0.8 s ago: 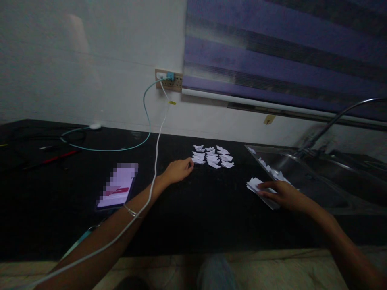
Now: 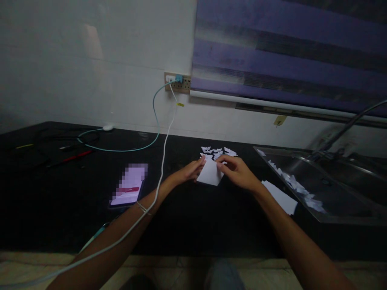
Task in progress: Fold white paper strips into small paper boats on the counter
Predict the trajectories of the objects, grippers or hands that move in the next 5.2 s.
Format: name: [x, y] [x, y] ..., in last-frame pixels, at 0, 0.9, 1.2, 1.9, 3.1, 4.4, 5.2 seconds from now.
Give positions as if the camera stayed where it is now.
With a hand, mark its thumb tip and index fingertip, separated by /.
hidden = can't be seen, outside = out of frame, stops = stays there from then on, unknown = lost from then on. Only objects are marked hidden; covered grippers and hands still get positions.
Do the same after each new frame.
white paper strip: [210, 172] [205, 161] [209, 159] [206, 161] [205, 166] [210, 167] [209, 170]
left hand: [206, 157]/[211, 170] [198, 152]/[212, 154] [201, 153]/[215, 156] [204, 155]/[204, 160] [203, 155]/[203, 171] [210, 161]/[208, 167] [209, 165]/[200, 183]
right hand: [218, 164]/[216, 167] [208, 159]/[213, 149] [207, 159]/[218, 151] [209, 160]/[211, 167] [206, 166]/[208, 170] [215, 163]/[209, 162] [209, 165]/[209, 170]

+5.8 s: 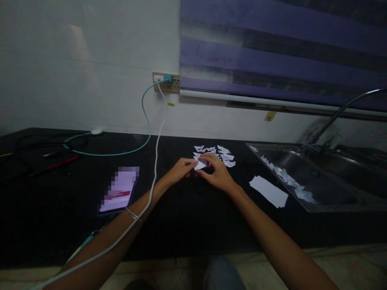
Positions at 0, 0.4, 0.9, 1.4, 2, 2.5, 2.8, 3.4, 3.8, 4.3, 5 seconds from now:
left hand: [201, 163]/[198, 172] [201, 163]/[199, 173] [202, 164]/[202, 173] [199, 163]/[201, 169] [196, 160]/[195, 169] [196, 159]/[194, 169] [198, 154]/[195, 171] [199, 159]/[198, 171] stops
right hand: [199, 171]/[197, 160] [200, 172]/[197, 158] [204, 165]/[200, 165] [203, 163]/[199, 164] [201, 158]/[203, 158] [198, 162]/[203, 157] [202, 162]/[201, 162] [200, 162]/[200, 161] [203, 162]/[200, 162] [201, 170]/[194, 166] [200, 172]/[192, 172]

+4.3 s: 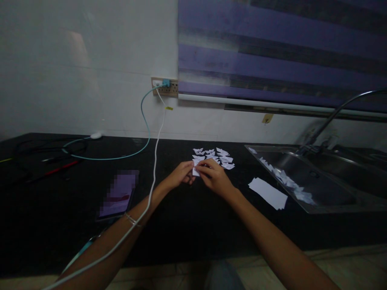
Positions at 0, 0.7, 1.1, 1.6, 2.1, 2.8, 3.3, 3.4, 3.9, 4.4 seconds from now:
left hand: [197, 163]/[196, 171] [198, 161]/[198, 171] [199, 163]/[197, 174] [195, 167]/[193, 175] [197, 162]/[196, 169] [195, 165]/[194, 163] [173, 156]/[166, 153] [181, 157]/[178, 158] [195, 166]/[193, 172] [196, 166]/[193, 172]

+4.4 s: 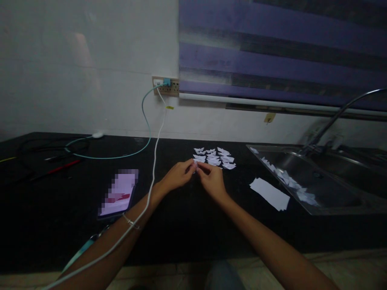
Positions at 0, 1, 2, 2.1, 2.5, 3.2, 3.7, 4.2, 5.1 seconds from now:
white paper strip: [195, 165] [198, 172] [195, 163] [195, 161] [195, 158] [197, 157] stops
left hand: [197, 166]/[193, 172] [201, 169]/[196, 180] [198, 162]/[199, 172] [197, 161]/[200, 172] [195, 157]/[194, 171] [196, 158]/[197, 161] [196, 156]/[195, 158] [197, 156]/[197, 159] [194, 157]/[196, 153]
right hand: [197, 168]/[192, 162] [199, 167]/[198, 161] [201, 167]/[196, 164] [200, 168]/[195, 164] [200, 163]/[201, 158] [201, 161]/[200, 162] [202, 161]/[202, 157] [205, 158]/[202, 157] [205, 158]/[205, 159]

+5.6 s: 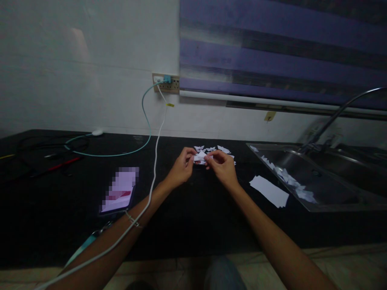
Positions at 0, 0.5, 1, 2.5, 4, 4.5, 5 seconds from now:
white paper strip: [200, 157] [199, 158] [197, 158] [194, 166] [196, 157] [196, 157] [200, 165]
left hand: [195, 157]/[196, 154] [201, 159]/[198, 168] [196, 155]/[193, 170] [199, 167]/[198, 167] [200, 156]/[195, 165] [199, 157]/[201, 160] unknown
right hand: [205, 157]/[207, 156] [204, 159]/[207, 154] [200, 161]/[200, 164] [201, 175]/[199, 171] [201, 160]/[201, 163] [202, 159]/[199, 163] [203, 162]/[204, 167]

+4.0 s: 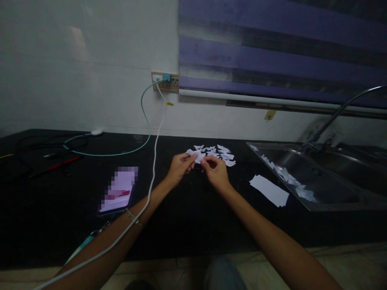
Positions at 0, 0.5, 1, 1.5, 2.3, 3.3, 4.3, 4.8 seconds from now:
white paper strip: [196, 156] [195, 156] [199, 165] [200, 169] [199, 167] [198, 162] [198, 167] [197, 169]
right hand: [200, 159]/[200, 162] [202, 158]/[199, 162] [202, 161]/[204, 166] [204, 168]/[203, 171] [200, 162]/[200, 163] [195, 166]/[201, 158] [200, 166]/[196, 165] [200, 172]/[195, 163]

